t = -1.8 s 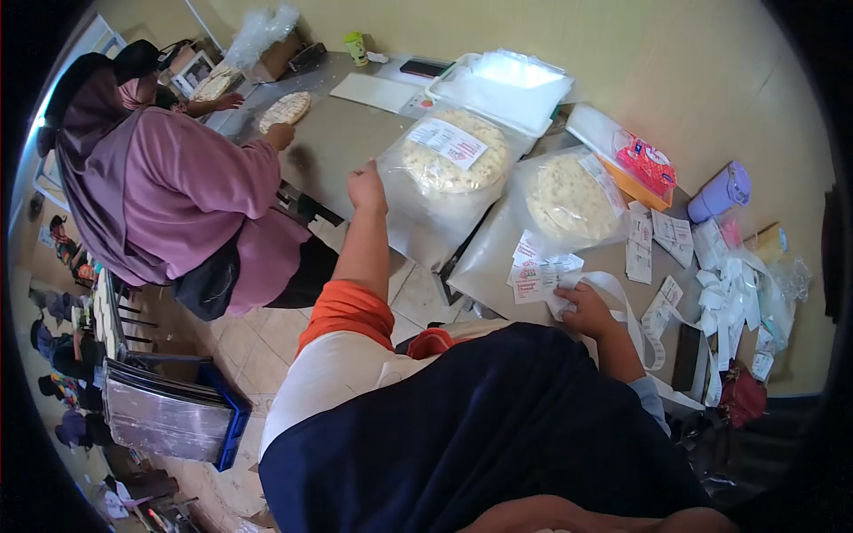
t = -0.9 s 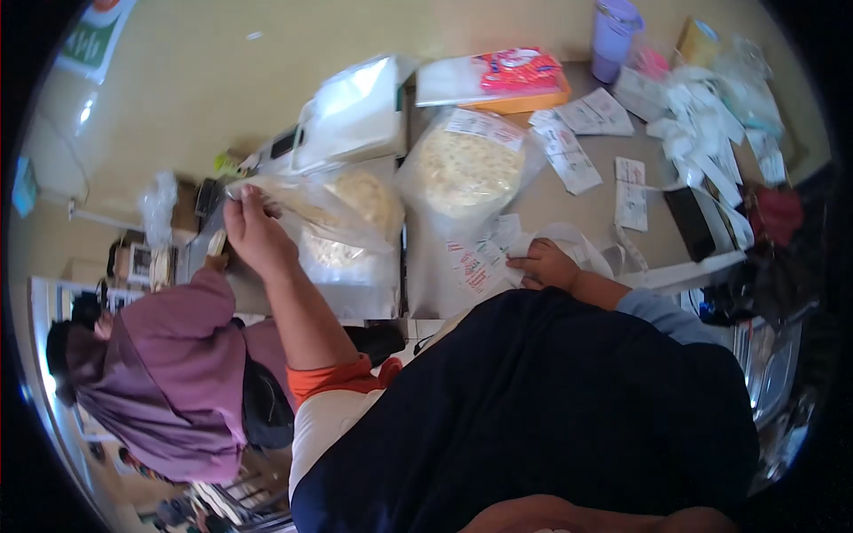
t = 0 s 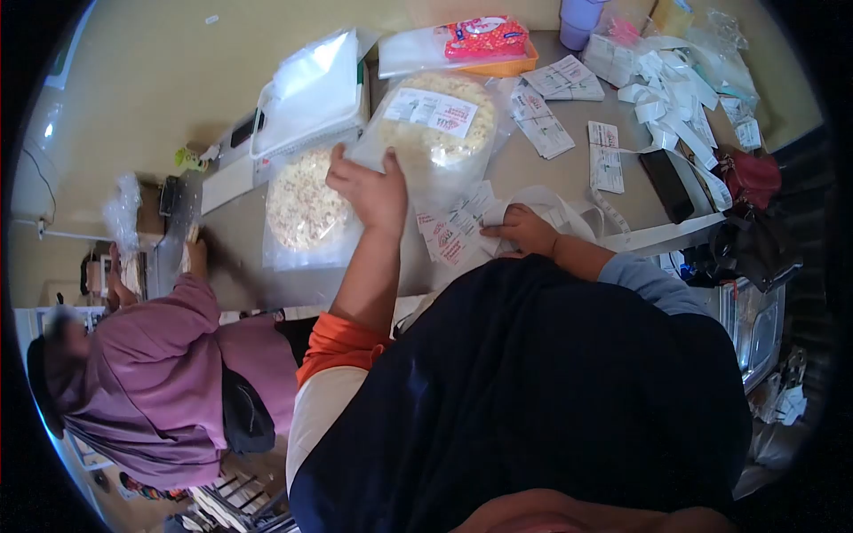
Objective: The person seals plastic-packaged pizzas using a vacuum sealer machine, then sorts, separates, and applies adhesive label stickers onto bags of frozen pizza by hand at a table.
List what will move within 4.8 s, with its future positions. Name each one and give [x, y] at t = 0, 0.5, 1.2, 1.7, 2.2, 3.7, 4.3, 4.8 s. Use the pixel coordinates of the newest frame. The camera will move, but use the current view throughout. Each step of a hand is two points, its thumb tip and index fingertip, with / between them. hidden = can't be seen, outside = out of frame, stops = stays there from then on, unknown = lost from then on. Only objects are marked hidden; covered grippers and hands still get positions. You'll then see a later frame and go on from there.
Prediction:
bagged pizza: [435, 123] [504, 120] stops
long white sticker strip: [540, 204] [521, 214] [541, 220] [543, 196] [534, 200] [547, 200] [542, 202] [537, 198]
printed pizza label card: hidden hidden hidden [479, 214] [476, 216] [361, 274] [312, 278] [313, 294]
left hand: [381, 152]/[347, 149] [493, 245]/[480, 222] [534, 232]/[530, 214] [473, 232]/[470, 237] [478, 229]/[462, 242] [336, 297]/[342, 293] [310, 292]/[311, 286] [322, 314]/[320, 311]
right hand: [502, 254]/[484, 231] [507, 218]/[496, 204] [537, 210]/[523, 208] [519, 215]/[507, 213] [513, 225]/[505, 230] [497, 236]/[491, 238] stops

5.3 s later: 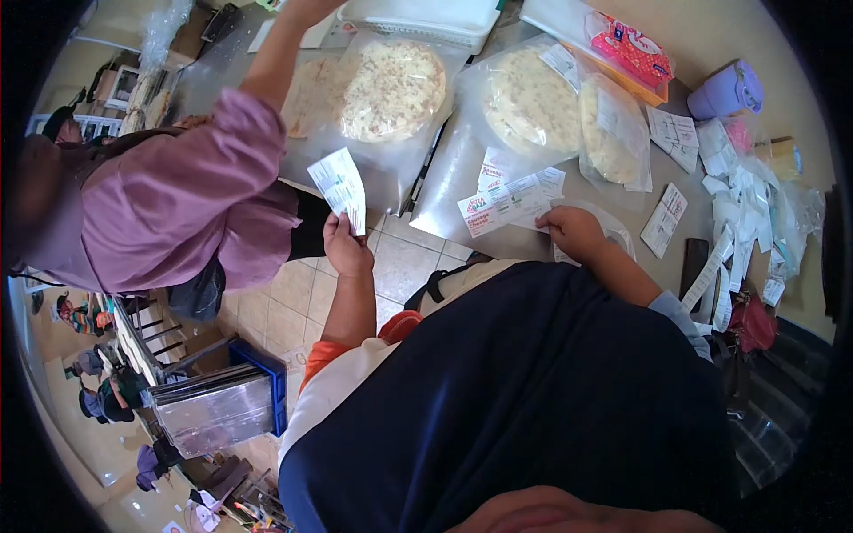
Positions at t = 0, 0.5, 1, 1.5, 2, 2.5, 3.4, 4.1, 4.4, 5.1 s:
bagged pizza: [392, 91] [392, 91] [392, 91] [385, 91] [410, 49] [657, 113] [638, 94] [553, 98] [553, 97] [543, 91]
long white sticker strip: [608, 224] [608, 225] [602, 225] [596, 227] [583, 235] [622, 187] [679, 157] [676, 207] stops
printed pizza label card: [340, 187] [360, 167] [378, 95] [373, 97] hidden hidden hidden [553, 98] [560, 100] [544, 93]
bunch of printed pizza label cards: [509, 201] [509, 200] [510, 199] [511, 202] [528, 199] stops
left hand: [341, 212]/[342, 207] [358, 193]/[361, 189] [373, 124]/[377, 115] [321, 129]/[320, 139] outside [594, 112]/[599, 121] outside/[707, 15] [474, 64]/[468, 71] [539, 40]/[512, 48] [526, 35]/[531, 55]
right hand: [550, 228]/[542, 225] [550, 227]/[542, 225] [553, 229]/[543, 225] [553, 229]/[544, 224] [636, 236]/[632, 231] [704, 198]/[680, 193] [698, 158]/[696, 167] [613, 108]/[613, 108] [614, 114]/[615, 123] [610, 111]/[584, 115]

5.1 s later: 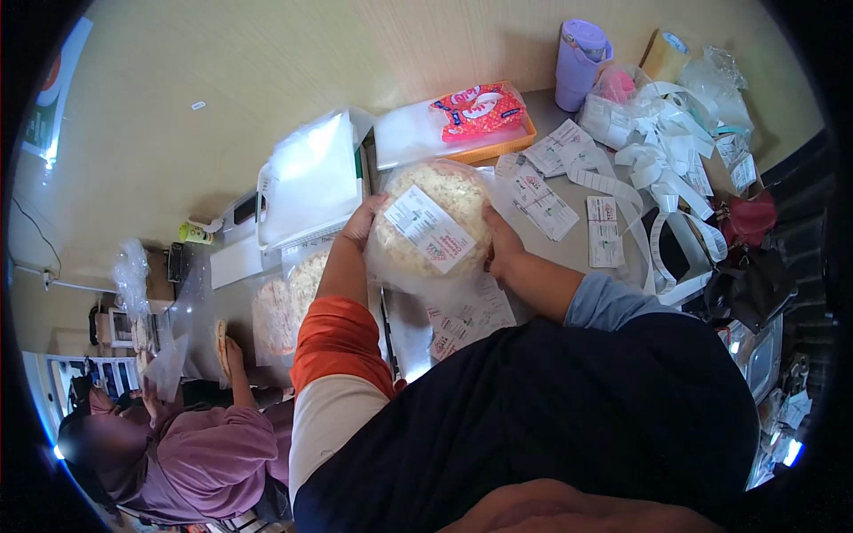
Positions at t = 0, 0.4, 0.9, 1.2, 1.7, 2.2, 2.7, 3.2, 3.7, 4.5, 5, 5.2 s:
bagged pizza: [432, 220] [434, 220] [703, 303] [741, 442] [740, 473] [735, 475] [728, 466] [751, 469] hidden hidden hidden hidden
long white sticker strip: [616, 193] [616, 193] [616, 193] [616, 193] [616, 193] [616, 193] [616, 193] [616, 193] [616, 193] [616, 193] [651, 231] [650, 222]
printed pizza label card: [429, 228] [430, 228] [699, 298] [741, 438] [739, 474] [736, 477] [727, 471] hidden hidden hidden hidden hidden
left hand: [385, 191]/[402, 200] [387, 191]/[411, 194] [679, 218]/[684, 236] [765, 385]/[755, 402] [771, 445]/[756, 452] [762, 454]/[749, 464] [750, 444]/[738, 454] [762, 438]/[756, 440] [564, 344]/[547, 317] [474, 338]/[473, 306] [468, 331]/[457, 311] [467, 335]/[457, 313]
right hand: [485, 203]/[473, 215] [477, 203]/[459, 212] [762, 323]/[740, 292] [758, 468]/[759, 444] [732, 502]/[734, 487] [720, 504]/[723, 496] [720, 495]/[723, 485] unknown

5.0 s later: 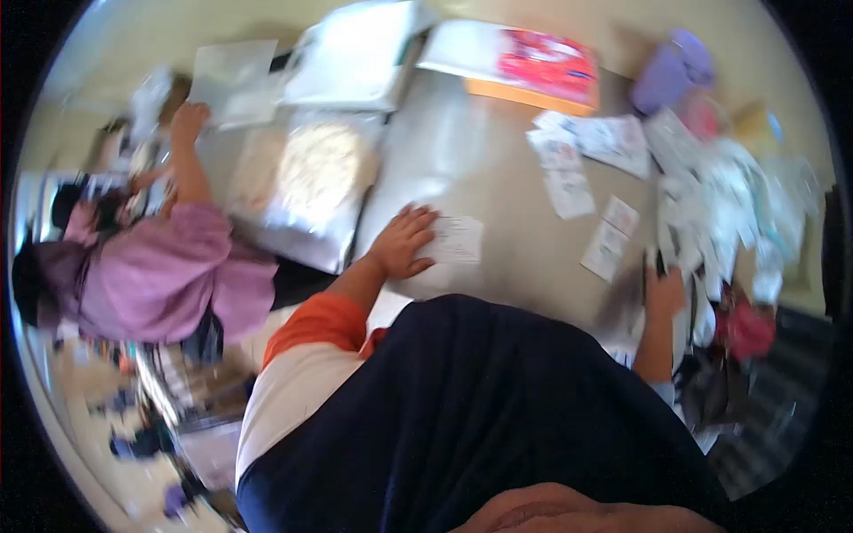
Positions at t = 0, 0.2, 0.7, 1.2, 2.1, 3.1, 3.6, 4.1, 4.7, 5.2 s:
long white sticker strip: [656, 273] [658, 265] [543, 205] [453, 249] [462, 266] [439, 243] [500, 272] [512, 278] [469, 285] [463, 284]
bunch of printed pizza label cards: [450, 240] [447, 242] [442, 244] [405, 243] stops
left hand: [431, 260]/[430, 236] [428, 264]/[429, 238] [426, 264]/[427, 236] [418, 242]/[420, 245] [436, 243]/[442, 243] [420, 214]/[423, 213] [473, 294]/[483, 292] [470, 269]/[476, 257] [454, 289]/[450, 280] [451, 297]/[448, 289]
right hand: [652, 270]/[672, 266] [664, 254]/[671, 244] [550, 224]/[549, 195] [476, 277]/[457, 246] [472, 278]/[474, 263] [465, 306]/[468, 290] [551, 234]/[515, 234] [516, 266]/[508, 256] [482, 268]/[477, 285] [473, 276]/[472, 298]

